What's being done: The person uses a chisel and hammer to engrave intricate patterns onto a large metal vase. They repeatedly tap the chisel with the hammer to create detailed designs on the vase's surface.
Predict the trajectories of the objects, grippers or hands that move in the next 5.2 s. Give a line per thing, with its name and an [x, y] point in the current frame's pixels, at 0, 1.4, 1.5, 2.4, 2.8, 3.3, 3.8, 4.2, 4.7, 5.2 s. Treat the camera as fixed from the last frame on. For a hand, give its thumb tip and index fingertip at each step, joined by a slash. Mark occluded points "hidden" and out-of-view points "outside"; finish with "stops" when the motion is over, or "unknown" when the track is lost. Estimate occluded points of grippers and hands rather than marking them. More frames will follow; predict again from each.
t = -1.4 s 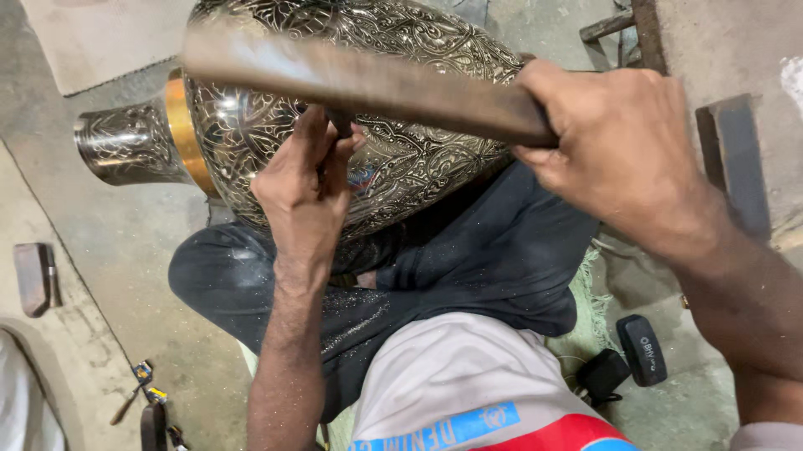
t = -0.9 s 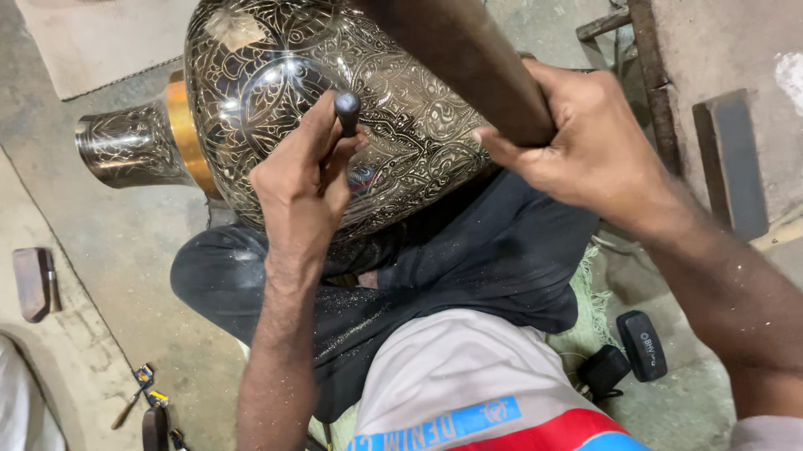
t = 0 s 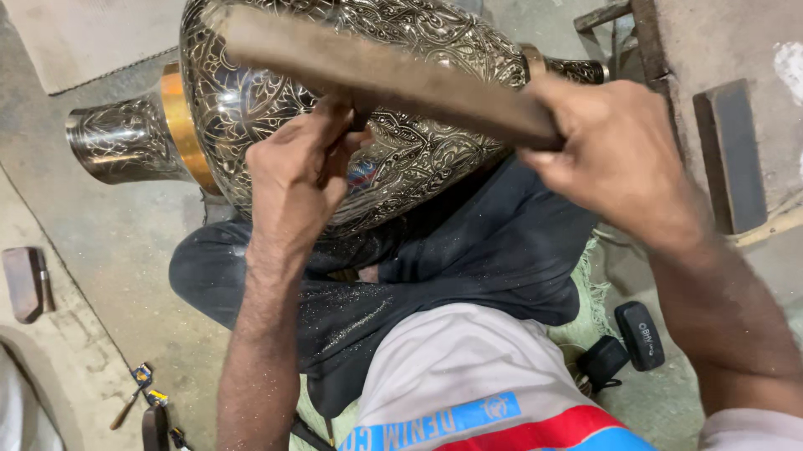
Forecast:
dark metal chisel: [358, 120] [383, 115] [387, 114] [405, 123] [407, 125] [356, 133] [343, 131] [352, 126] [367, 123] [372, 129]
wooden hammer stick: [401, 80] [551, 87] [538, 115] [486, 93] [482, 99] [451, 112] [430, 73] [401, 71] [436, 76] [453, 116]
left hand: [351, 132]/[352, 88] [374, 139]/[380, 95] [375, 141]/[379, 104] [382, 147]/[394, 103] [370, 149]/[391, 110] [352, 145]/[337, 110] [347, 143]/[335, 105] [352, 142]/[346, 102] [357, 142]/[360, 102] [360, 149]/[372, 104]
right hand: [504, 139]/[519, 115] [498, 132]/[522, 123] [502, 156]/[516, 135] [518, 148]/[534, 145] [522, 165]/[532, 144] [519, 169]/[522, 142] [514, 166]/[528, 135] [520, 176]/[531, 141] [521, 170]/[529, 140] [539, 170]/[540, 142]

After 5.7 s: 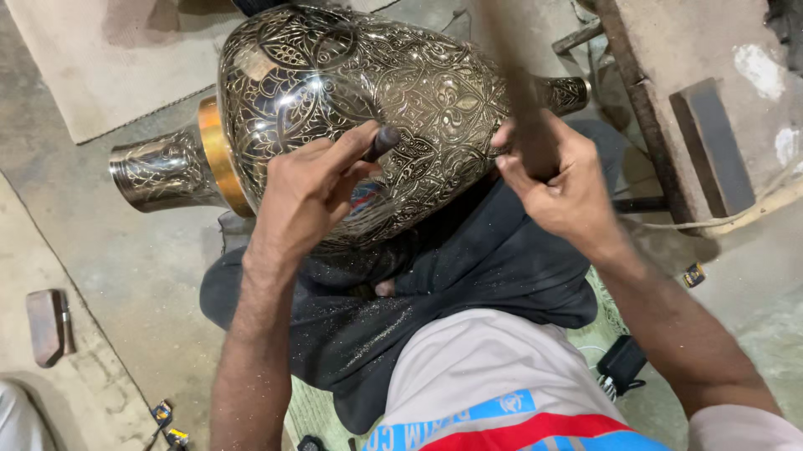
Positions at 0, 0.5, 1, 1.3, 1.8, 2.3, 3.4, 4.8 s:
dark metal chisel: [379, 144] [387, 146] [387, 148] [358, 154] [358, 150] [344, 150] [352, 157] [370, 150]
wooden hammer stick: [521, 81] [440, 108] [441, 120] [439, 122] [439, 133] [431, 123] [383, 129] [545, 80]
left hand: [370, 164]/[377, 124] [377, 169]/[383, 134] [370, 171]/[381, 132] [358, 171]/[352, 130] [360, 167]/[353, 134] [352, 168]/[339, 134] [352, 166]/[346, 137] [366, 174]/[369, 134]
right hand: [504, 164]/[505, 142] [498, 169]/[496, 143] [494, 176]/[502, 155] [491, 201]/[500, 161] [514, 163]/[511, 142] [491, 184]/[505, 152] [492, 150]/[487, 127] [515, 157]/[515, 132]

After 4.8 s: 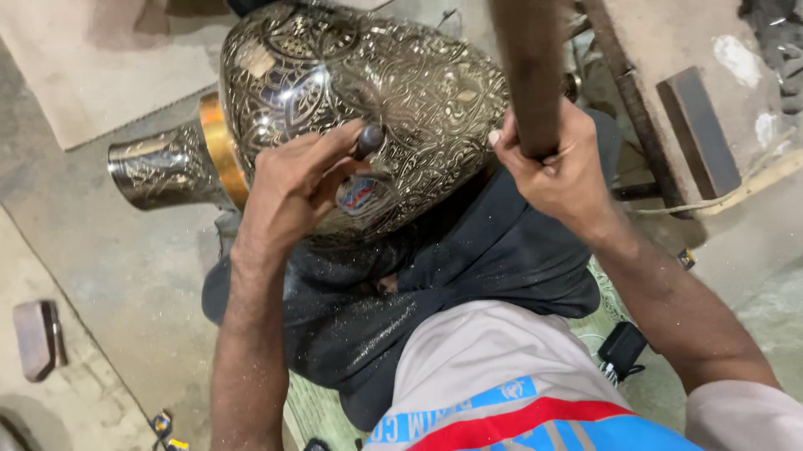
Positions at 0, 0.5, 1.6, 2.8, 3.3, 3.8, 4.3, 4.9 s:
dark metal chisel: [365, 143] [201, 148] [428, 109] [422, 116] [425, 120] [428, 122] [431, 118] [436, 125]
wooden hammer stick: [531, 69] [462, 119] [500, 146] [586, 73] [567, 66] [540, 89] [529, 79] [556, 86]
left hand: [361, 167]/[364, 127] [248, 147]/[227, 130] [414, 135]/[425, 95] [412, 140]/[414, 106] [399, 156]/[418, 104] [402, 154]/[420, 109] [412, 146]/[429, 104] [425, 148]/[432, 114]
right hand: [506, 144]/[505, 120] [515, 175]/[518, 148] [515, 211]/[518, 200] [524, 131]/[535, 119] [512, 140]/[525, 137] [497, 136]/[503, 123] [496, 140]/[506, 133] [497, 146]/[511, 138]

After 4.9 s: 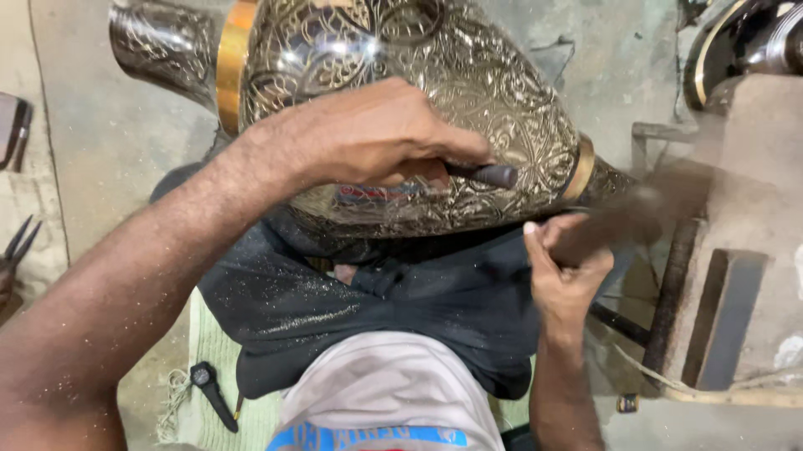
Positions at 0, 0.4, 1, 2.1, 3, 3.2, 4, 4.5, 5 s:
dark metal chisel: [478, 173] [483, 180] [488, 188] [489, 201] [492, 211] [488, 213] [490, 189] [455, 139] [455, 163]
wooden hammer stick: [634, 213] [620, 228] [548, 208] [604, 239] [549, 265] [571, 279] [520, 266] [566, 228] [549, 215]
left hand: [450, 188]/[483, 159] [453, 187]/[493, 163] [451, 192]/[488, 178] [459, 200]/[496, 189] [458, 203]/[494, 211] [455, 204]/[505, 214] [453, 180]/[495, 197] [426, 164]/[454, 127] [430, 183]/[458, 150]
right hand: [529, 225]/[549, 229] [530, 229]/[550, 233] [535, 235]/[548, 249] [524, 258]/[541, 263] [515, 281]/[524, 296] [511, 278]/[522, 286] [499, 292]/[511, 297] [503, 295]/[524, 277] [519, 286]/[560, 266]

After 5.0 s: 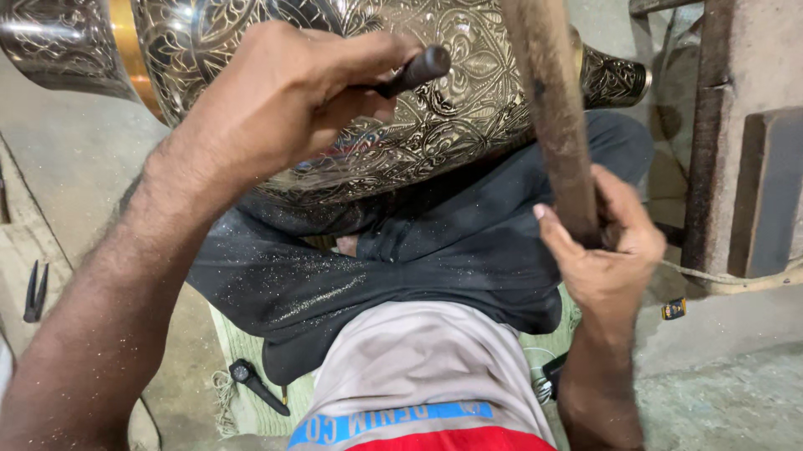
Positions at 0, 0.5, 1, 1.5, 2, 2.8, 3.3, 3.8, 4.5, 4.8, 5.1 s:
dark metal chisel: [412, 74] [413, 81] [419, 72] [430, 79] [432, 85] [427, 93] [419, 77] [427, 82] [427, 85] [429, 88] [417, 91]
wooden hammer stick: [556, 113] [538, 108] [500, 89] [603, 99] [606, 134] [587, 119] [534, 81] [516, 96] [601, 102] [613, 106] [499, 92]
left hand: [391, 111]/[409, 54] [392, 109]/[408, 63] [404, 102]/[426, 52] [405, 100]/[420, 58] [411, 108]/[421, 65] [406, 120]/[426, 68] [404, 108]/[411, 61] [392, 108]/[415, 66] [386, 113]/[413, 66] [376, 113]/[411, 73] [386, 113]/[413, 77]
right hand: [541, 209]/[585, 171] [554, 179]/[591, 148] [541, 168]/[556, 136] [554, 142]/[577, 128] [542, 148]/[562, 139] [560, 140]/[574, 144] [561, 155]/[570, 138] [528, 160]/[551, 143] [555, 134]/[569, 121] [549, 128]/[562, 130] [554, 133]/[567, 132]

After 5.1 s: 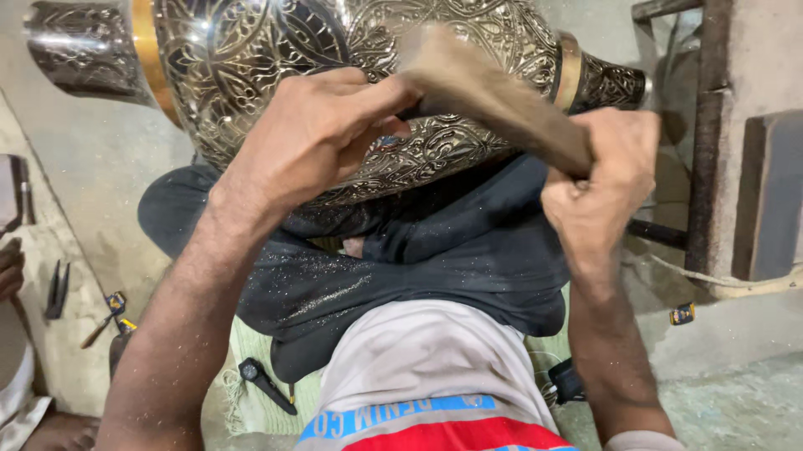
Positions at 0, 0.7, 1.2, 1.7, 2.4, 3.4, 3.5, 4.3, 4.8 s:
dark metal chisel: [418, 103] [434, 120] [433, 123] [376, 74] [326, 106] [326, 98] stops
wooden hammer stick: [499, 103] [549, 132] [584, 146] [558, 126] [469, 79] outside [384, 73] [383, 13] [441, 64]
left hand: [389, 124]/[414, 90] [374, 130]/[430, 97] [399, 124]/[438, 98] [358, 113]/[381, 68] [334, 122]/[323, 84] [336, 113]/[323, 78] [336, 107]/[301, 67] [332, 118]/[322, 82] [335, 121]/[329, 81]
right hand: [554, 142]/[566, 141] [563, 167]/[571, 155] [575, 173]/[578, 157] [563, 171]/[584, 165] [544, 186]/[573, 138] [540, 142]/[555, 92] [535, 140]/[550, 88] [535, 135]/[546, 91] [570, 130]/[589, 93]

